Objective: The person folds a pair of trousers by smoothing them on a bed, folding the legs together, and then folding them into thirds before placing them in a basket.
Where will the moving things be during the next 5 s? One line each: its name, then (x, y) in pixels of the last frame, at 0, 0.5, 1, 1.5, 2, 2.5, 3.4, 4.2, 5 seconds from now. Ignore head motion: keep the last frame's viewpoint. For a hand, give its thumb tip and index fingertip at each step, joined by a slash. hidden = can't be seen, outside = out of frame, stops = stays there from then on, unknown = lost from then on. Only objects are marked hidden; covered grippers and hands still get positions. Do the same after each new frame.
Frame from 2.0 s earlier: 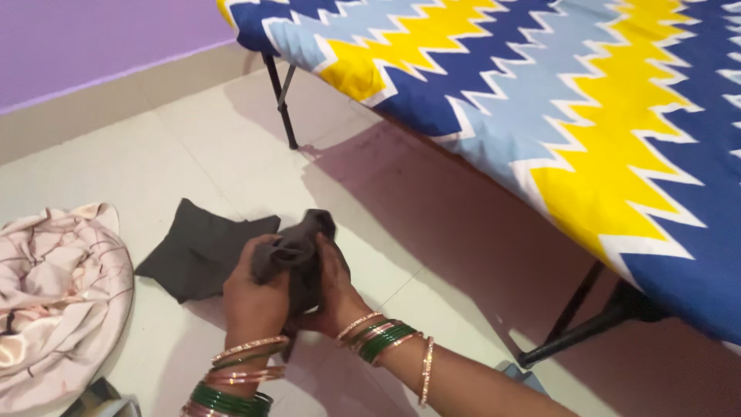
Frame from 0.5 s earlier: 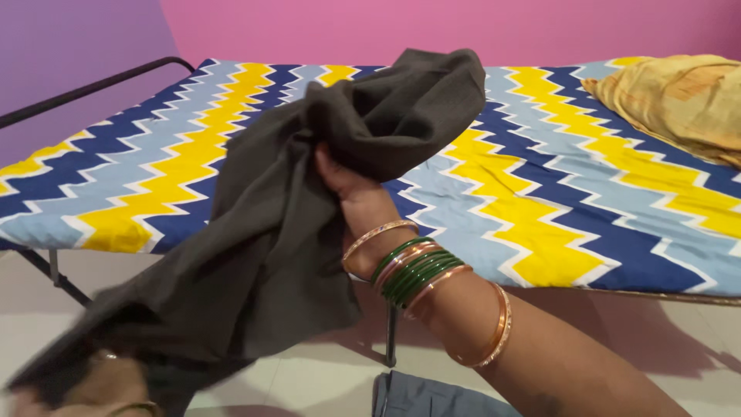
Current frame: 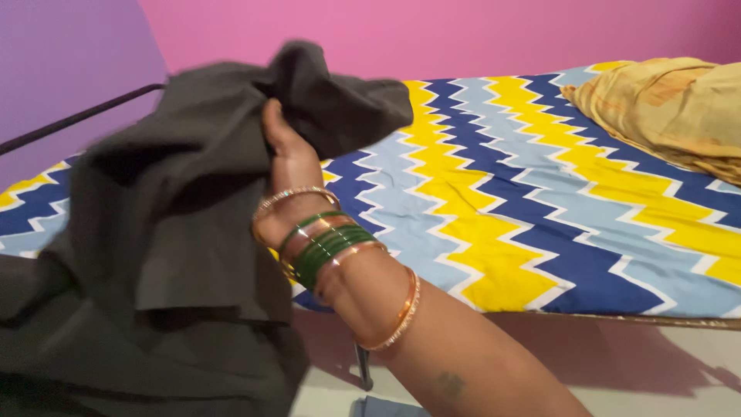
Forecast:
dark grey trousers: (174, 220) (327, 162) (420, 186) (421, 192) (430, 193) (415, 211) (378, 210) (377, 226) (416, 219)
left hand: (180, 245)/(154, 217) (309, 94)/(307, 79) (445, 196)/(428, 177) (437, 201)/(425, 182) (444, 203)/(430, 184) (373, 201)/(360, 188) (267, 169)/(265, 157) (359, 200)/(351, 177) (400, 176)/(382, 157)
right hand: (274, 96)/(234, 115) (484, 42)/(449, 50) (452, 191)/(450, 163) (441, 198)/(438, 180) (447, 203)/(444, 188) (428, 209)/(417, 182) (250, 223)/(248, 200) (385, 206)/(372, 186) (430, 164)/(426, 169)

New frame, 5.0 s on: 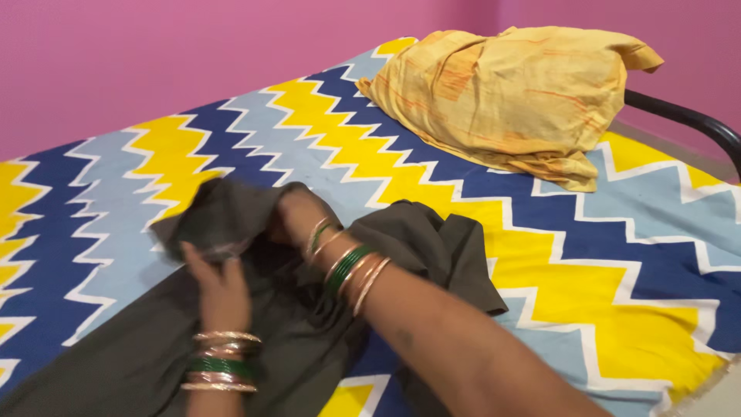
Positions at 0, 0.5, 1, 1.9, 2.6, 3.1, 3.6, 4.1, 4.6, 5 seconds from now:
dark grey trousers: (289, 307) (279, 289) (279, 291) (236, 306) (222, 338) (186, 382) (130, 389) (138, 326) (122, 340) (156, 339)
left hand: (237, 262)/(193, 243) (283, 278)/(274, 257) (287, 285)/(270, 257) outside outside outside outside outside outside outside
right hand: (276, 217)/(273, 223) (369, 205)/(390, 166) (419, 242)/(385, 233) outside outside outside outside outside outside outside

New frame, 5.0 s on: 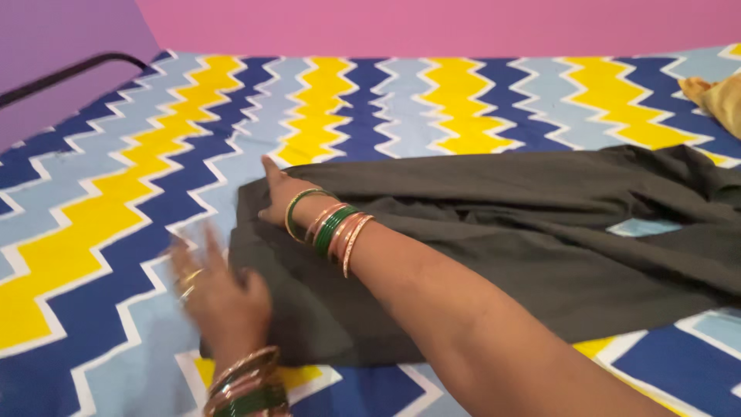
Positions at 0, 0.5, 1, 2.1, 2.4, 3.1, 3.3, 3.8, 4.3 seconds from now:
dark grey trousers: (475, 249) (464, 241) (455, 231) (503, 243) (504, 251) (506, 241) (511, 244) (519, 238) (587, 234)
left hand: (248, 273)/(207, 227) (273, 278)/(265, 253) (272, 265)/(256, 241) (387, 274)/(373, 233) (494, 374)/(503, 303) (434, 335)/(494, 318) (451, 345)/(507, 329) (710, 335)/(738, 314) outside
right hand: (260, 215)/(264, 155) (302, 283)/(289, 232) (345, 342)/(311, 311) (475, 333)/(441, 305) (534, 344)/(510, 303) (688, 300)/(649, 274) outside/(707, 308) outside outside

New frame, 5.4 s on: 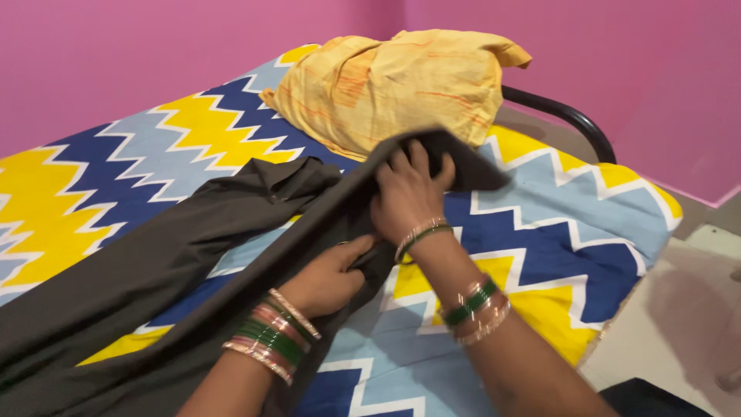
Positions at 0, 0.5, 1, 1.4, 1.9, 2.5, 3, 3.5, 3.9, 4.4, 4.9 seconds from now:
dark grey trousers: (203, 301) (219, 300) (266, 282) (317, 258) (361, 249) (369, 229) (372, 226) (367, 249) (304, 275) (215, 336) (172, 367)
left hand: (358, 277)/(381, 238) (361, 260)/(363, 231) (385, 219)/(363, 203) (395, 213)/(382, 210) (407, 174)/(423, 142) (381, 133)/(396, 90) (364, 158)/(393, 129) (401, 215)/(400, 171) (304, 261)/(310, 217) (275, 378)/(286, 321) outside/(252, 396)
right hand: (386, 199)/(382, 177) (418, 202)/(426, 184) (426, 199)/(445, 178) (429, 198)/(429, 195) (457, 175)/(427, 172) (457, 191)/(450, 169) (485, 195)/(476, 163) (458, 168)/(462, 147) (411, 191)/(426, 155) (348, 338)/(316, 307) (387, 326)/(373, 327)

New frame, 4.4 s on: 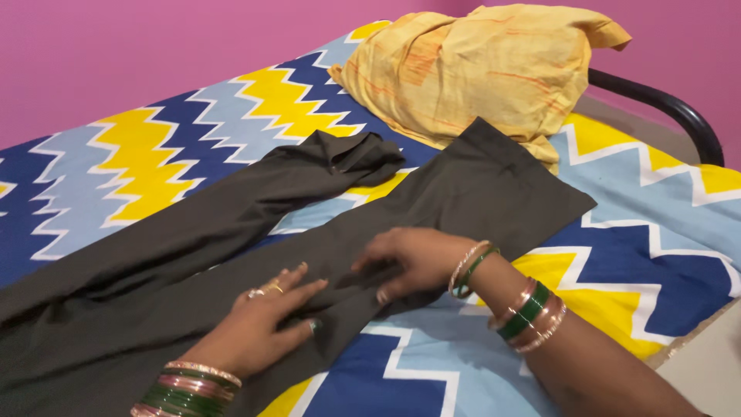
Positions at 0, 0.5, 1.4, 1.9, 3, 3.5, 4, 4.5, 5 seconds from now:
dark grey trousers: (261, 284) (221, 306) (195, 319) (194, 324) (123, 398) (110, 406) (103, 404) (157, 361) (174, 350)
left hand: (311, 331)/(325, 281) (248, 380)/(288, 345) outside/(57, 409) outside outside outside (26, 390)/(4, 356) (98, 355)/(98, 336) (101, 394)/(109, 377)
right hand: (384, 303)/(355, 270) (423, 298)/(409, 297) outside outside outside outside outside/(59, 402) (165, 321)/(159, 325) (204, 287)/(201, 281)

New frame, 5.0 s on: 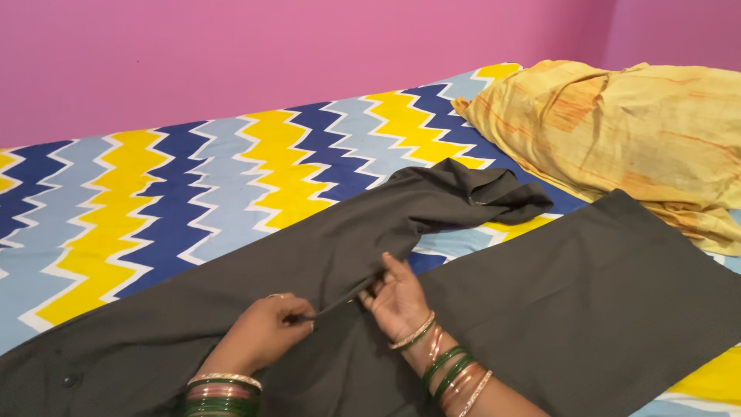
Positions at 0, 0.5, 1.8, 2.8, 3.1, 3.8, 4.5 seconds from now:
dark grey trousers: (359, 307) (400, 279) (442, 261) (488, 248) (494, 248) (493, 248) (520, 249)
left hand: (307, 328)/(309, 316) (352, 307)/(343, 283) (439, 281)/(438, 253) (473, 225)/(476, 200) (489, 248)/(492, 230) (484, 182)/(473, 182) (486, 172)/(481, 163)
right hand: (386, 257)/(379, 253) (392, 240)/(391, 241) (467, 222)/(470, 226) (491, 200)/(473, 200) (517, 198)/(507, 194) (550, 198)/(539, 197) (558, 197)/(589, 201)

